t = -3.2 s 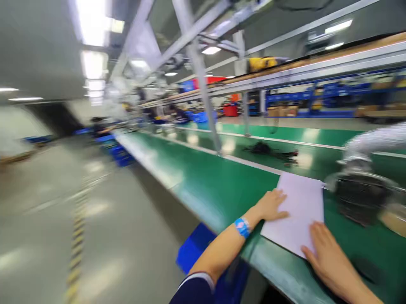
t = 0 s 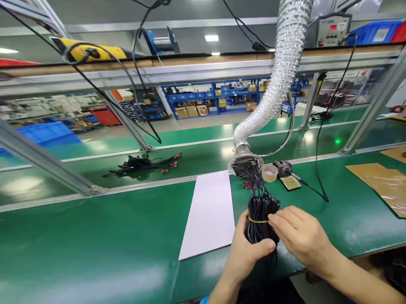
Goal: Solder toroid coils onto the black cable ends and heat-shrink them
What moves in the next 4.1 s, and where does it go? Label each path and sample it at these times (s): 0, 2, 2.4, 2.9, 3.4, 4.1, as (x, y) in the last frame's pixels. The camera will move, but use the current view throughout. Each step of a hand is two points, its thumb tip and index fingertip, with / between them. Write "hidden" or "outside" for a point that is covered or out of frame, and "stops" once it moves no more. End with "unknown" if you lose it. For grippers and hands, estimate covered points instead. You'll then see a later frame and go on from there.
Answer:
bundle of black cables: (262, 220) (221, 232) (202, 234) (46, 231) (93, 242) (88, 251)
yellow rubber band: (259, 221) (307, 199) hidden hidden hidden (250, 153)
left hand: (274, 246)/(261, 212) (228, 228)/(235, 220) (196, 247)/(210, 212) (37, 236)/(74, 204) (63, 260)/(19, 275) (138, 244)/(140, 226)
right hand: (274, 225)/(266, 221) (303, 193)/(305, 199) (264, 168)/(265, 155) (163, 228)/(165, 222) (162, 237)/(163, 228) (264, 196)/(263, 194)

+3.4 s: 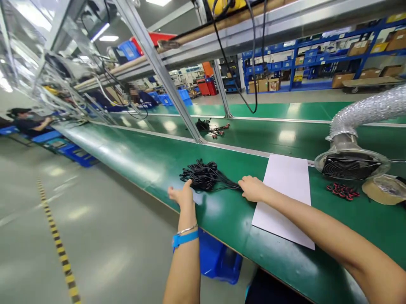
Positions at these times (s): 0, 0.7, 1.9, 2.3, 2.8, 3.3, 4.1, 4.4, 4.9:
left hand: (192, 179)/(178, 177) (226, 193)/(228, 180) (341, 254)/(349, 245) (340, 252)/(347, 242) (351, 235)/(342, 242) (343, 232)/(343, 241) (340, 231)/(341, 240) (343, 229)/(342, 239) (345, 241)/(345, 245)
right hand: (240, 196)/(240, 189) (370, 221)/(364, 215) (353, 247)/(349, 239) (353, 246)/(342, 237) (362, 241)/(356, 241) (365, 245)/(353, 237) (363, 246)/(352, 243) (364, 248)/(351, 238) (362, 241)/(356, 243)

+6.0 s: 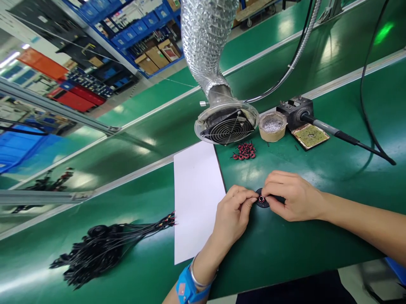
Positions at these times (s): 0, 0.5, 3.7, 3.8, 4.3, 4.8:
single coiled black cable: hidden hidden hidden hidden (125, 270) (150, 260)
soldering iron: (329, 129) (329, 129) hidden hidden (278, 217) (278, 217)
thin solder wire: hidden hidden outside outside (13, 248) (148, 161)
left hand: (252, 197)/(258, 197) (252, 204)/(260, 200) (144, 231)/(146, 229) (135, 231)/(140, 227) (134, 245)/(143, 239) (228, 211)/(239, 206)

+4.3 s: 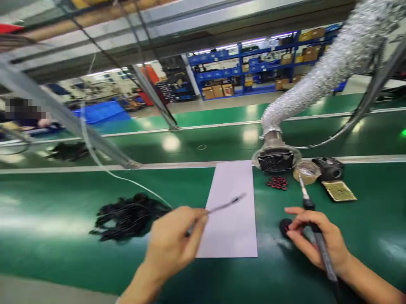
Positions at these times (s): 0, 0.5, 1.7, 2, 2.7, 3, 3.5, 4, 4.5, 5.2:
single coiled black cable: (190, 230) (198, 234) (206, 230) (206, 230) (205, 230) (205, 229) (202, 230) stops
soldering iron: (318, 236) (318, 237) (321, 230) (317, 229) (311, 232) (305, 233) (309, 232) (310, 235) (306, 238) (336, 235)
thin solder wire: (130, 182) (213, 161) (241, 186) (233, 188) (236, 188) (235, 186) (236, 181) stops
left hand: (201, 214)/(205, 213) (264, 223)/(270, 225) (287, 226)/(287, 237) (275, 213)/(277, 225) (286, 227)/(284, 234) (281, 222)/(281, 231) (280, 221)/(279, 231) (283, 229)/(280, 240) (284, 234)/(281, 241) (277, 226)/(278, 234)
right hand: (293, 232)/(297, 220) (291, 228)/(294, 224) (293, 226)/(295, 214) (290, 226)/(291, 213) (289, 226)/(294, 223) (285, 226)/(290, 222) (290, 228)/(290, 221) (292, 230)/(291, 225) (291, 233)/(283, 228) (323, 239)/(315, 212)

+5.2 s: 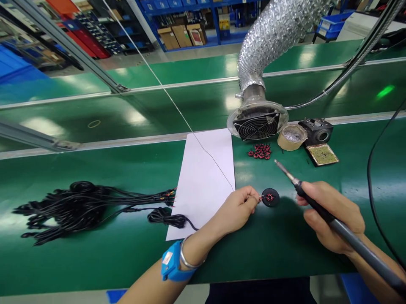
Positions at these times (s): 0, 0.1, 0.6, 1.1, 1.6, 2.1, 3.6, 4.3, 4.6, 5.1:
soldering iron: (327, 215) (329, 217) (329, 223) (327, 223) (326, 229) (327, 231) (283, 211) (328, 220) (339, 240) (335, 239)
left hand: (258, 198)/(258, 205) (258, 199)/(258, 205) (260, 198)/(258, 207) (260, 197)/(258, 208) (261, 197)/(258, 208) (260, 197)/(259, 208) (261, 198)/(259, 210) (262, 199)/(261, 210) stops
right hand: (304, 210)/(301, 187) (311, 212)/(304, 190) (303, 215)/(294, 206) (304, 214)/(291, 208) (303, 219)/(288, 212) (306, 223)/(292, 213) (271, 200)/(259, 196) (304, 206)/(299, 190) (315, 230)/(303, 215) (311, 229)/(296, 219)

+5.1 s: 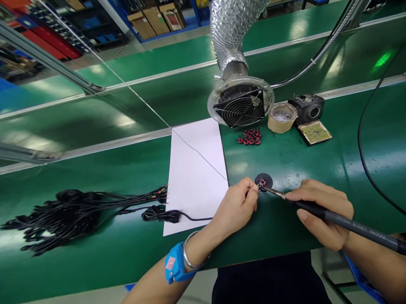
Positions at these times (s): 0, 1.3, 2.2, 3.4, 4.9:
soldering iron: (327, 215) (302, 194) (283, 192) (331, 198) (329, 203)
left hand: (255, 187)/(256, 198) (253, 182)/(256, 196) (257, 184)/(258, 198) (262, 182)/(259, 190) (261, 183)/(259, 192)
right hand: (303, 209)/(287, 200) (278, 184)/(270, 181) (266, 184)/(256, 184) (308, 194)/(298, 182) (308, 197)/(296, 191)

